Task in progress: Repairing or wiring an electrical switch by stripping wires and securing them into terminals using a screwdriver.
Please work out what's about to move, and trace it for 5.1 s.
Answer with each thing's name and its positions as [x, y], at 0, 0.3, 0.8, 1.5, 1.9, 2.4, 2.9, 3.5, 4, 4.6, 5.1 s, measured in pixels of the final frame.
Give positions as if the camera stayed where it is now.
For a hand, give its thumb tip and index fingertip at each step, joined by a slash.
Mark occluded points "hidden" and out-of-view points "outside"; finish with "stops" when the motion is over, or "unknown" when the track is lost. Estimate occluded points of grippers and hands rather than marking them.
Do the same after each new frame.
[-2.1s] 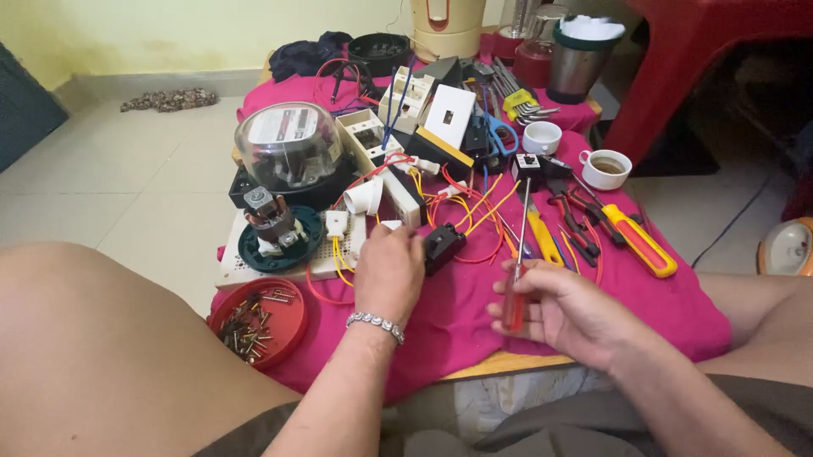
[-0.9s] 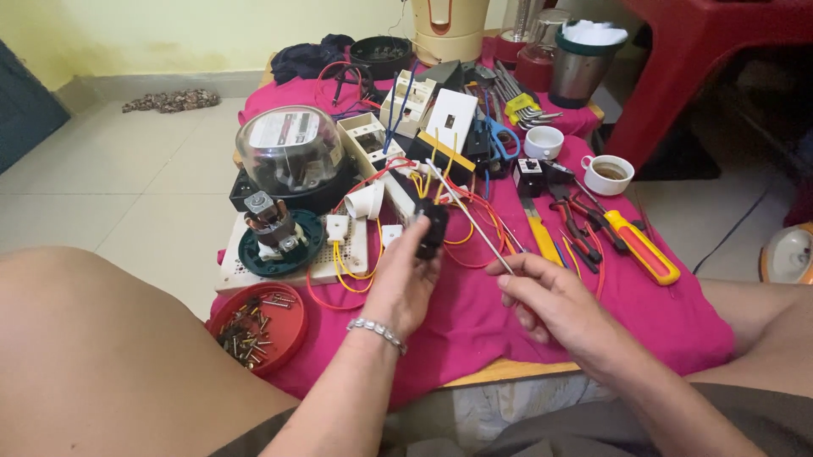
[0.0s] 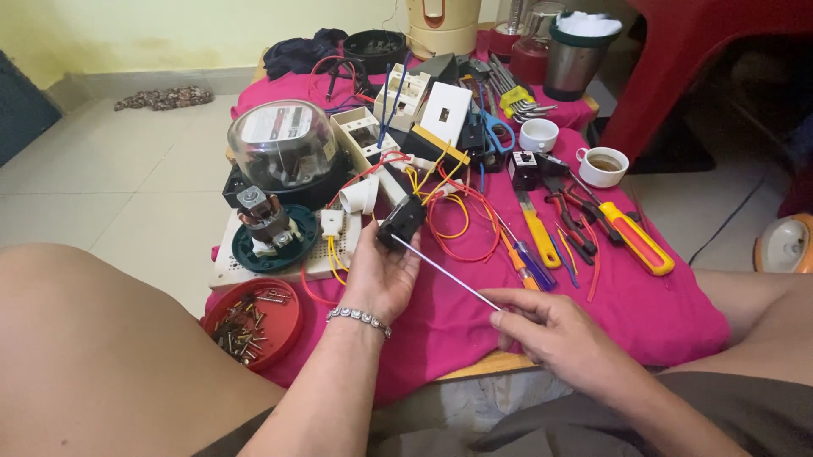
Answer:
red-handled long screwdriver: [493, 306] [493, 304] [491, 304] [491, 300] stops
left hand: [372, 224]/[398, 223] [376, 223]/[399, 225] [385, 218]/[405, 218] [394, 220]/[411, 220] [389, 220]/[408, 220] stops
right hand: [499, 319]/[481, 301] [498, 316]/[483, 300] [507, 311]/[481, 307] [501, 327]/[488, 296] [505, 317]/[489, 299] [506, 318]/[496, 307] [512, 308]/[493, 298] [506, 317]/[496, 296] [509, 317]/[500, 292] [514, 305]/[499, 300] [515, 310]/[497, 299]

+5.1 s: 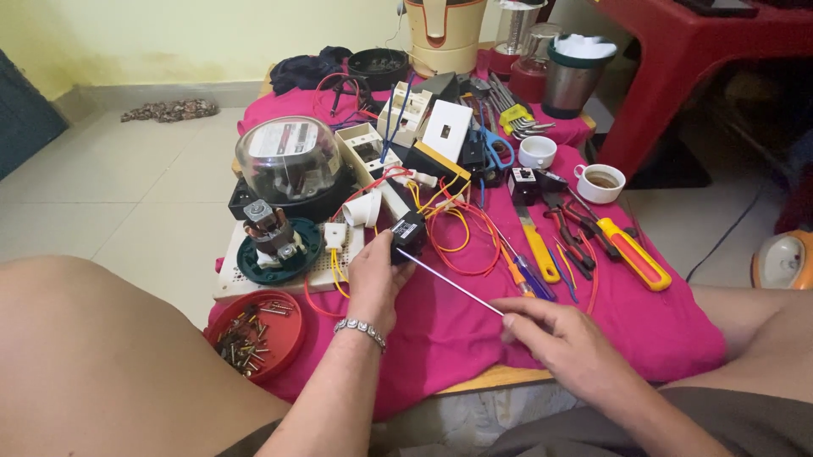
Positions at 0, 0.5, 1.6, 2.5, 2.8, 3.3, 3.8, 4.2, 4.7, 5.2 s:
red-handled long screwdriver: [489, 307] [491, 312] [490, 305] [492, 305] [492, 306] [493, 304] [497, 287] [519, 262] stops
black switch with yellow leads: [406, 235] [409, 235] [408, 235] [410, 236] [410, 236] [410, 237] [396, 237] [417, 235] [468, 260] [476, 257]
left hand: [384, 235]/[401, 234] [389, 235]/[404, 235] [388, 236]/[402, 234] [389, 235]/[405, 233] [390, 234]/[405, 233] [389, 237]/[404, 236] [370, 235]/[388, 239] [392, 228]/[410, 243] [445, 247]/[446, 259] [396, 279]/[391, 276]
right hand: [513, 323]/[495, 311] [511, 324]/[490, 319] [509, 328]/[496, 308] [516, 314]/[496, 306] [506, 338]/[495, 304] [505, 330]/[496, 305] [514, 314]/[502, 293] [507, 269]/[503, 265] [481, 247]/[486, 247] [498, 241]/[490, 250]

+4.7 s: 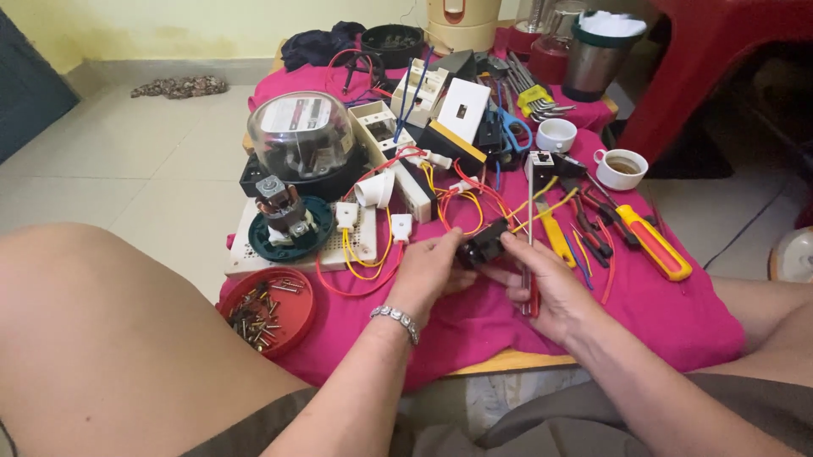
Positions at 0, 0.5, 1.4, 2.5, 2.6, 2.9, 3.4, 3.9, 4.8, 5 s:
red-handled long screwdriver: [531, 248] [536, 247] [531, 247] [529, 248] [529, 249] [529, 250] [529, 251] [528, 249] [528, 245] [517, 262]
black switch with yellow leads: [484, 245] [494, 242] [491, 242] [485, 242] [484, 243] [484, 245] [482, 248] [478, 251] [462, 240] [453, 234]
short yellow wire: hidden [410, 255] [435, 262] [437, 254] [437, 255] [438, 253] [441, 255] [441, 257] [427, 248] [421, 242]
left hand: [461, 231]/[461, 243] [409, 262]/[404, 259] [439, 272]/[439, 268] [439, 261]/[437, 256] [436, 259]/[437, 255] [433, 260]/[440, 255] [436, 261]/[444, 251] [446, 268]/[451, 252] [437, 256]/[436, 245] [425, 249]/[428, 237]
right hand: [500, 232]/[504, 232] [518, 225]/[508, 235] [515, 231]/[503, 238] [509, 230]/[504, 240] [507, 231]/[503, 239] [502, 237]/[501, 239] [501, 239]/[504, 242] [499, 248]/[503, 245] [500, 252]/[503, 241] [517, 292]/[510, 256]

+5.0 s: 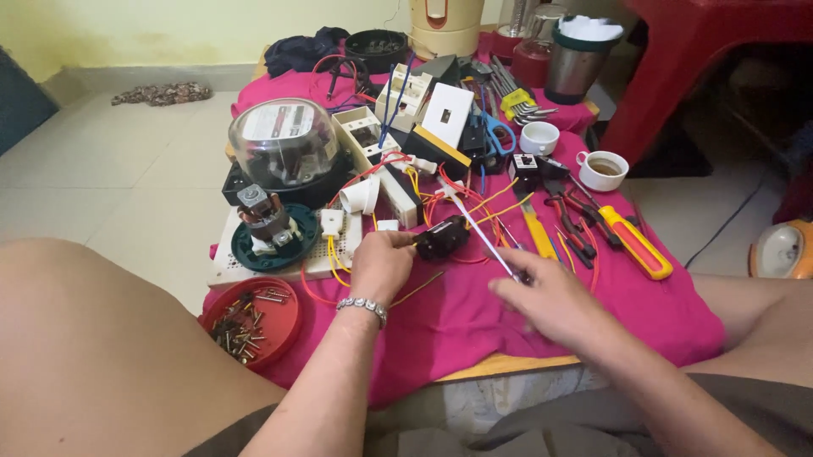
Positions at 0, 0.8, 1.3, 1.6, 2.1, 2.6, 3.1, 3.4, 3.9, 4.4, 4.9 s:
red-handled long screwdriver: [503, 264] [507, 316] [506, 316] [507, 318] [512, 323] [511, 322] [510, 320] [514, 327] stops
right hand: [504, 295]/[496, 259] [521, 349]/[510, 317] [520, 349]/[509, 316] [517, 343]/[506, 320] [514, 344]/[515, 334] [514, 343]/[515, 337] [517, 342]/[513, 339] [532, 323]/[517, 344] [531, 324]/[517, 342] [533, 322]/[516, 343] [533, 325]/[515, 336]

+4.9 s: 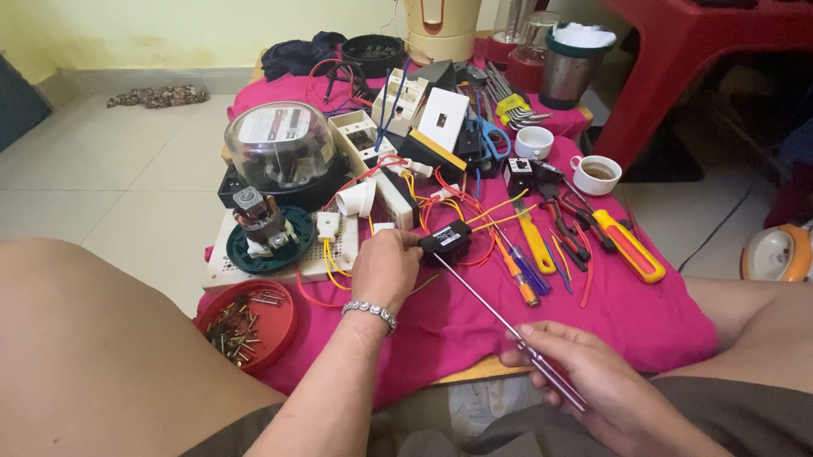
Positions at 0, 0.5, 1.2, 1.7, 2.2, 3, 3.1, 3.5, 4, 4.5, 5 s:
right hand: [530, 329]/[512, 340] [524, 330]/[505, 339] [520, 342]/[510, 335] [521, 340]/[511, 331] [518, 334]/[501, 338] [531, 329]/[499, 332] [524, 339]/[508, 330] [531, 329]/[509, 340] [526, 339]/[515, 327] [522, 339]/[507, 316] [518, 336]/[503, 311]

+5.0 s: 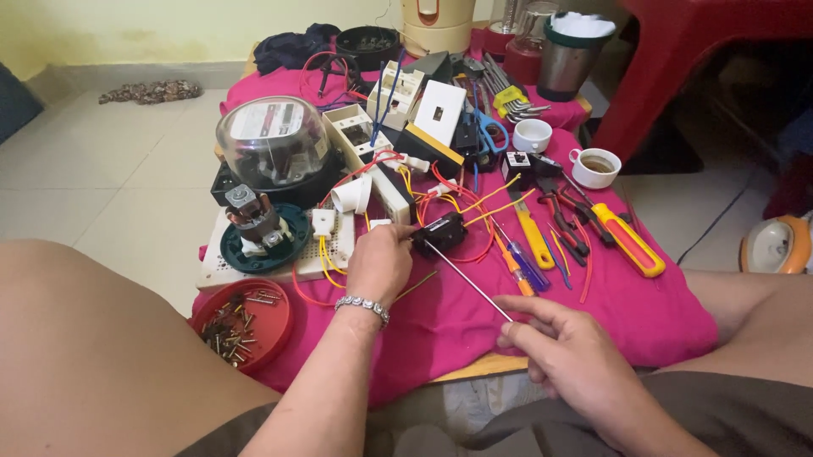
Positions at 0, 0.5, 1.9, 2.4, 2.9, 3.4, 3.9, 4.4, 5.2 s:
red-handled long screwdriver: [506, 316] [503, 318] [505, 321] [509, 323] [526, 266] [512, 226] [526, 232] [560, 229] [548, 232]
black switch with yellow leads: [438, 235] [442, 237] [444, 234] [440, 240] [434, 226] [464, 242] [473, 243] [507, 231] [499, 226]
short yellow wire: hidden hidden hidden hidden hidden [428, 249] [430, 251] [442, 248] [429, 232]
left hand: [405, 243]/[415, 233] [406, 249]/[417, 236] [412, 249]/[420, 237] [411, 250]/[417, 237] [401, 239]/[409, 225] [430, 256]/[436, 243] [428, 255]/[433, 247] [405, 260]/[408, 264] [442, 278]/[441, 271]
right hand: [512, 331]/[498, 306] [515, 321]/[493, 308] [514, 331]/[493, 311] [530, 316]/[505, 325] [515, 298]/[514, 301] [479, 233]/[499, 242] [488, 232]/[510, 245] [520, 220]/[545, 234] [515, 216]/[530, 234]

